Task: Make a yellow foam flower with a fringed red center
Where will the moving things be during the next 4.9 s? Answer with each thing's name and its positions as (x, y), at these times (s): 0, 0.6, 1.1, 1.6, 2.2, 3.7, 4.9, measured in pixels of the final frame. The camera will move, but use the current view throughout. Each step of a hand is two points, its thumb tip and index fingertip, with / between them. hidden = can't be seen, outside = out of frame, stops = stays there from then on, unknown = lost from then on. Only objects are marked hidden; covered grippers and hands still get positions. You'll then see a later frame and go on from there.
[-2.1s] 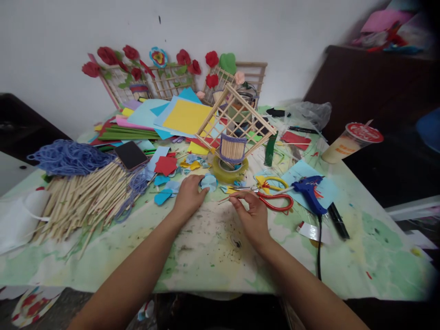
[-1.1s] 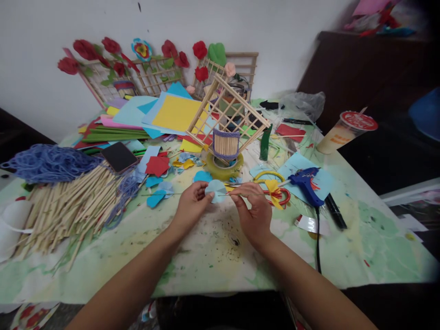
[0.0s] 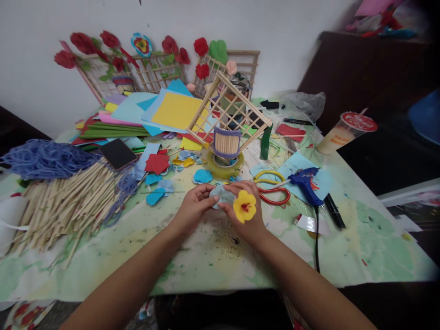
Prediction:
yellow flower with red fringed center on a wire stem: (245, 206) (231, 195) (195, 167) (196, 172) (210, 157) (211, 162) (235, 172)
pale blue flower cutout: (221, 195) (214, 192) (213, 191) (213, 189) (216, 192) (216, 194) (221, 203)
left hand: (220, 197)/(218, 191) (214, 196)/(213, 189) (214, 194)/(212, 189) (212, 191)/(209, 186) (218, 193)/(217, 190) (220, 195)/(218, 194) (226, 203)/(223, 206)
right hand: (224, 202)/(225, 188) (227, 204)/(221, 189) (225, 202)/(219, 199) (226, 200)/(221, 201) (223, 204)/(221, 206) (223, 205)/(222, 213) (234, 198)/(226, 195)

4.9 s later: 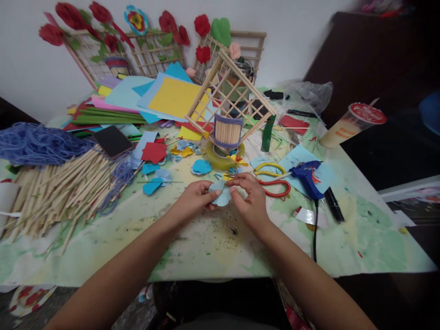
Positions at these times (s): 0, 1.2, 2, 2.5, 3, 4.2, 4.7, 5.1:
yellow flower with red fringed center on a wire stem: (236, 161) (241, 170) (222, 151) (226, 155) (229, 166) (211, 177) (209, 180) (208, 181)
left hand: (225, 193)/(222, 196) (218, 190)/(220, 191) (213, 183)/(213, 184) (217, 186)/(216, 187) (219, 185)/(218, 178) (212, 183)/(210, 181) stops
right hand: (233, 188)/(226, 185) (225, 189)/(221, 190) (247, 175)/(243, 183) (218, 199)/(220, 205) (226, 194)/(221, 198) (224, 198)/(223, 203) (228, 196)/(223, 199) (230, 198)/(227, 202)

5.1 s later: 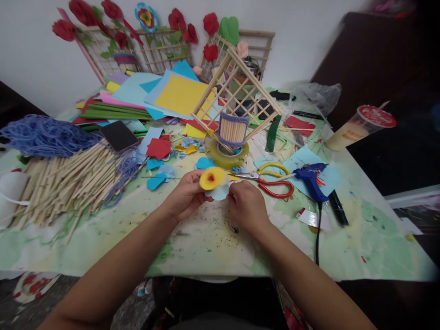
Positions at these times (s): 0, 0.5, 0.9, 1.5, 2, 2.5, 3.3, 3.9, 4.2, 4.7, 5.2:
yellow flower with red fringed center on a wire stem: (212, 179) (211, 184) (211, 178) (214, 163) (209, 169) (207, 166) hidden hidden hidden hidden hidden
pale blue flower cutout: (220, 190) (224, 187) (218, 182) (207, 165) (210, 174) (208, 168) (219, 177) (221, 176) (224, 178) (219, 175) (222, 180)
left hand: (217, 183)/(215, 178) (220, 186)/(216, 180) (215, 181)/(213, 174) (197, 169)/(198, 159) (217, 178)/(213, 172) (208, 175)/(208, 178) (211, 187)/(209, 197) (215, 187)/(211, 198) (216, 187)/(217, 194) (212, 182)/(216, 175) (212, 184)/(220, 182)
right hand: (233, 197)/(230, 200) (235, 197)/(232, 200) (233, 191)/(232, 196) (226, 193)/(226, 196) (223, 201)/(222, 204) (209, 189)/(212, 172) (216, 178)/(221, 185) (218, 176)/(224, 184) (224, 175)/(227, 183) (214, 178)/(222, 182) (220, 180)/(228, 189)

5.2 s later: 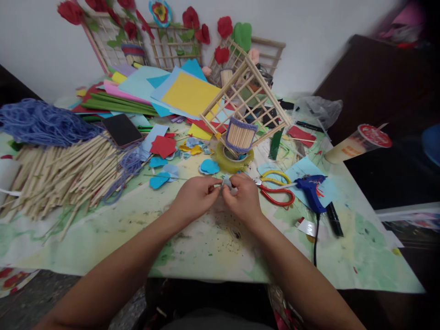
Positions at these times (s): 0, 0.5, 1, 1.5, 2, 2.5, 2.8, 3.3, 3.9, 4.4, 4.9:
yellow flower with red fringed center on a wire stem: hidden hidden hidden hidden hidden (227, 173) (216, 166) (221, 181) (214, 176) (211, 173) (215, 178)
pale blue flower cutout: (228, 185) (229, 185) (228, 186) (227, 184) (227, 184) (225, 176) (215, 170) (220, 184) (214, 179) (211, 176) (215, 181)
left hand: (219, 189)/(225, 186) (217, 186)/(224, 186) (217, 189)/(225, 185) (218, 188)/(225, 186) (219, 186)/(222, 182) (223, 181)/(224, 178) (223, 177)/(217, 178) (225, 189)/(224, 183) (218, 186)/(218, 176) (217, 184)/(217, 171) (218, 184)/(214, 179)
right hand: (226, 185)/(234, 194) (224, 185)/(229, 192) (226, 187)/(232, 193) (226, 183)/(233, 192) (225, 186)/(230, 192) (228, 182)/(230, 178) (227, 186)/(229, 179) (216, 192)/(209, 192) (214, 192)/(206, 192) (214, 191)/(204, 190) (213, 193)/(209, 195)

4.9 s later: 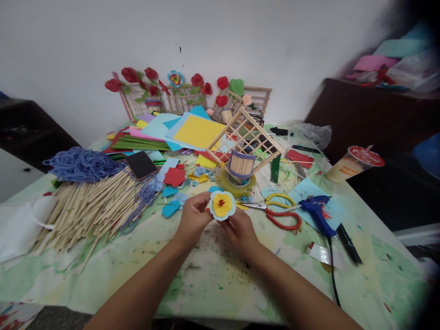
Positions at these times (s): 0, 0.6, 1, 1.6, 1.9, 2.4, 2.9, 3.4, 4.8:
yellow flower with red fringed center on a wire stem: (221, 204) (227, 210) (222, 212) (208, 208) (212, 205) (244, 190) (257, 191) (280, 196) (270, 196)
pale blue flower cutout: (221, 207) (225, 210) (222, 214) (209, 210) (212, 208) (243, 192) (257, 194) (279, 197) (269, 197)
bright blue flower cutout: (214, 190) (214, 190) (214, 190) (214, 190) (214, 190) (217, 193) (219, 192) (231, 204) (233, 204)
left hand: (224, 211)/(221, 206) (230, 214)/(231, 210) (228, 215)/(226, 208) (218, 203)/(213, 206) (222, 203)/(217, 200) (215, 190)/(210, 188) (214, 191)/(212, 196) (231, 201)/(226, 204) (233, 203)/(228, 203)
right hand: (220, 219)/(217, 221) (226, 216)/(223, 221) (229, 216)/(226, 219) (225, 219)/(218, 221) (226, 217)/(221, 220) (233, 207)/(230, 207) (238, 203)/(236, 203) (244, 201)/(242, 202) (241, 203)/(239, 203)

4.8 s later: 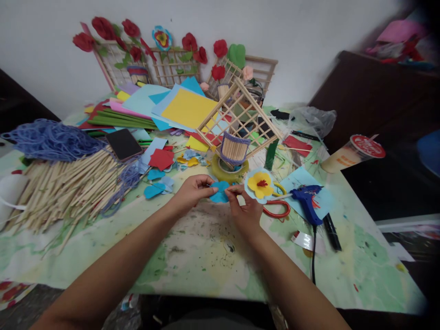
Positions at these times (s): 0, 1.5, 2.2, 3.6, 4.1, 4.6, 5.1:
yellow flower with red fringed center on a wire stem: (261, 184) (245, 153) (253, 163) (258, 173) (235, 187) hidden hidden
pale blue flower cutout: (259, 186) (245, 154) (252, 165) (257, 175) (234, 190) hidden hidden
bright blue flower cutout: (220, 192) (221, 188) (230, 184) (256, 179) (234, 194) (224, 187) (225, 192)
left hand: (220, 190)/(216, 189) (219, 194)/(217, 165) (225, 198)/(223, 180) (223, 197)/(222, 197) (226, 197)/(223, 202) (212, 196)/(213, 195) (217, 199)/(213, 201)
right hand: (229, 191)/(227, 191) (219, 197)/(219, 194) (225, 191)/(226, 190) (251, 178)/(251, 181) (228, 195)/(226, 198) (224, 193)/(231, 184) (226, 190)/(229, 190)

